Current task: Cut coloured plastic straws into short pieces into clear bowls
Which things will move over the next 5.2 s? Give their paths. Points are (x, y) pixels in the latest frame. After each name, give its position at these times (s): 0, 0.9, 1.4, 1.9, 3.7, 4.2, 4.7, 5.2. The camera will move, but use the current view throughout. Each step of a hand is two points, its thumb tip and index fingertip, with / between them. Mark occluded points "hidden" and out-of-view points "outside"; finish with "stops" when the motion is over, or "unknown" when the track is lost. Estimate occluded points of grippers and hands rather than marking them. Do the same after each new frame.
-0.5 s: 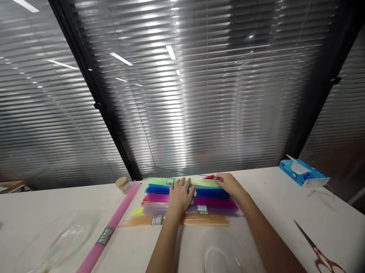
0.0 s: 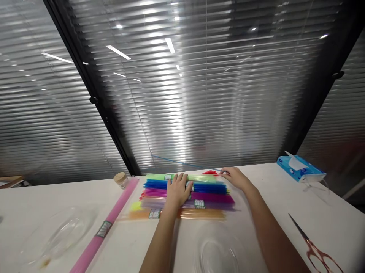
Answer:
bunch of coloured plastic straws: (187, 164) (201, 138) (172, 202) (175, 210) (252, 160) (155, 181) (127, 212) (135, 215)
left hand: (191, 182)/(188, 176) (192, 181)/(189, 175) (194, 192)/(194, 183) (195, 193)/(194, 184) (198, 195)/(196, 179) (184, 175)/(189, 183) (155, 208)/(149, 222) (167, 216)/(160, 227)
right hand: (222, 174)/(221, 175) (237, 173)/(237, 179) (220, 198)/(220, 199) (224, 198)/(222, 199) (278, 195)/(278, 199) (214, 208)/(216, 217) (236, 247)/(226, 221) (243, 252)/(223, 234)

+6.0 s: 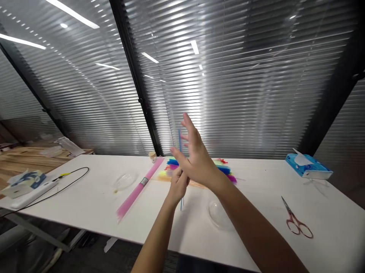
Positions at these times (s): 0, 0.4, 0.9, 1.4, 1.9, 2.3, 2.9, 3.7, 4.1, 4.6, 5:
bunch of coloured plastic straws: (181, 167) (181, 169) (184, 169) (184, 189) (184, 200) (195, 204) (198, 206) (197, 206) (174, 189) (177, 187) (177, 188)
pale orange plastic straw: hidden hidden hidden hidden hidden hidden hidden hidden (200, 182) (196, 181) (228, 185)
left hand: (190, 165)/(186, 177) (190, 171)/(187, 178) (186, 168)/(191, 176) (195, 184)/(190, 193) (202, 199)/(196, 208) (205, 203)/(200, 214) (208, 203)/(206, 213) (209, 205)/(209, 213) (193, 184)/(190, 185) (197, 184)/(197, 183) (196, 184)/(197, 181)
right hand: (175, 147)/(183, 113) (177, 135)/(173, 111) (179, 138)/(180, 135) (218, 165)/(220, 168) (227, 195)/(226, 194) (233, 193)/(232, 180) (235, 194)/(234, 181) (233, 196)/(233, 183) (235, 185)/(233, 185) (226, 188)/(225, 190) (273, 193)/(274, 195)

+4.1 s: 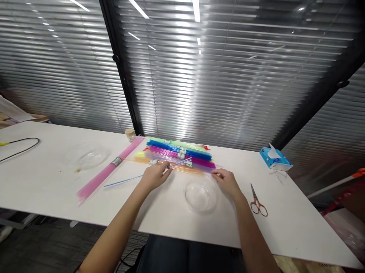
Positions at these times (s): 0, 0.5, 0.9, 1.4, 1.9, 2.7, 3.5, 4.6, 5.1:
bunch of coloured plastic straws: (149, 174) (153, 171) (153, 172) (153, 170) (159, 168) (159, 176) (164, 153) (176, 144) (189, 134)
pale orange plastic straw: (180, 168) (175, 166) (207, 173) (234, 180) (189, 181) (159, 174) hidden hidden hidden
red plastic straw: hidden hidden hidden hidden hidden hidden (183, 146) (225, 152) (242, 150)
left hand: (171, 169)/(168, 170) (176, 170)/(176, 168) (175, 169)/(176, 166) (173, 165)/(173, 162) (174, 166)/(177, 164) (181, 173)/(176, 174) (177, 151)/(178, 151) (191, 146)/(189, 144) (199, 133)/(202, 133)
right hand: (213, 173)/(211, 173) (204, 175)/(203, 176) (245, 182)/(245, 183) (305, 188)/(309, 188) (223, 169)/(223, 169) (211, 162)/(211, 161) (205, 148)/(206, 148) (260, 154)/(257, 153) (291, 157)/(288, 153)

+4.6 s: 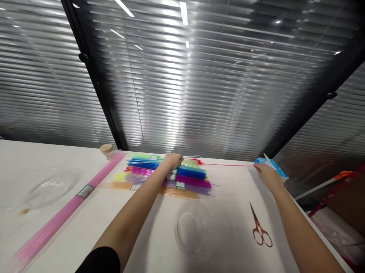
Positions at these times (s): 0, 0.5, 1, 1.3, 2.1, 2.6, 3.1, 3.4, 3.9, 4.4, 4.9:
bunch of coloured plastic straws: (165, 160) (180, 151) (194, 171) (186, 193) (138, 188) (124, 208) (128, 210) (126, 211) (148, 194) (157, 196) (163, 198)
red plastic straw: (220, 165) (240, 166) (227, 184) (180, 226) (137, 208) (117, 236) (120, 229) (120, 230) hidden hidden hidden
left hand: (183, 161)/(181, 158) (193, 150)/(195, 148) (211, 170)/(214, 169) (213, 194)/(210, 201) (146, 176)/(148, 181) (145, 175)/(142, 186) (148, 167)/(145, 178) (146, 164)/(146, 174) (168, 179)/(162, 186) (173, 185)/(165, 193) (174, 184)/(170, 190)
right hand: (256, 167)/(253, 165) (293, 175)/(289, 169) (292, 188)/(282, 177) (241, 183)/(239, 186) unknown

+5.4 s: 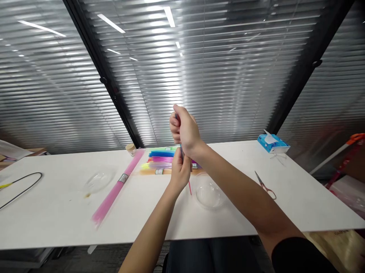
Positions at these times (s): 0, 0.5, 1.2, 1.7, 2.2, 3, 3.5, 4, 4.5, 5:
bunch of coloured plastic straws: (183, 154) (181, 162) (183, 186) (184, 174) (166, 178) (171, 182) (179, 182) (173, 185) (178, 191) (172, 191)
copper-handled scissors: (263, 186) (263, 186) (263, 183) (264, 188) (274, 195) (231, 170) (223, 169) (245, 178) (230, 208) (226, 204)
left hand: (190, 151)/(188, 157) (186, 161)/(183, 168) (201, 179)/(197, 185) (205, 173)/(197, 179) (192, 176)/(184, 184) (196, 181)/(188, 187) (202, 182)/(198, 187) (206, 179)/(201, 185) (210, 182)/(202, 193) (210, 188)/(203, 195)
right hand: (172, 105)/(181, 123) (213, 125)/(205, 130) (255, 181)/(255, 181) (271, 191)/(270, 194) (271, 199)/(269, 199) (221, 172)/(226, 178) (218, 173)/(226, 180) (234, 181)/(237, 194) (227, 210)/(229, 227) (224, 205)/(227, 225)

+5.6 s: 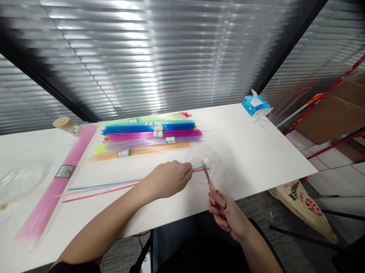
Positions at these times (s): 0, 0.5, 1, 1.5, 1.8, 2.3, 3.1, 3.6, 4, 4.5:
bunch of coloured plastic straws: (139, 183) (137, 175) (131, 162) (132, 166) (133, 168) (132, 169) (131, 167) (132, 167) (132, 168) (132, 171)
copper-handled scissors: (209, 183) (209, 181) (209, 182) (210, 183) (211, 182) (210, 181) (211, 182) (282, 188) (241, 197) (209, 184)
left hand: (192, 170)/(183, 179) (193, 167)/(183, 177) (193, 162)/(185, 173) (195, 164)/(188, 172) (199, 168)/(191, 176) (199, 170)/(191, 177) (196, 166)/(191, 173) (199, 164)/(191, 173) (201, 164)/(191, 172) (202, 167)/(193, 175)
right hand: (211, 187)/(213, 204) (211, 185)/(214, 204) (209, 181)/(212, 202) (214, 188)/(211, 208) (214, 185)/(211, 204) (213, 183)/(210, 204) (215, 186)/(212, 208) (273, 198)/(267, 204) (248, 205)/(242, 223) (213, 185)/(208, 206)

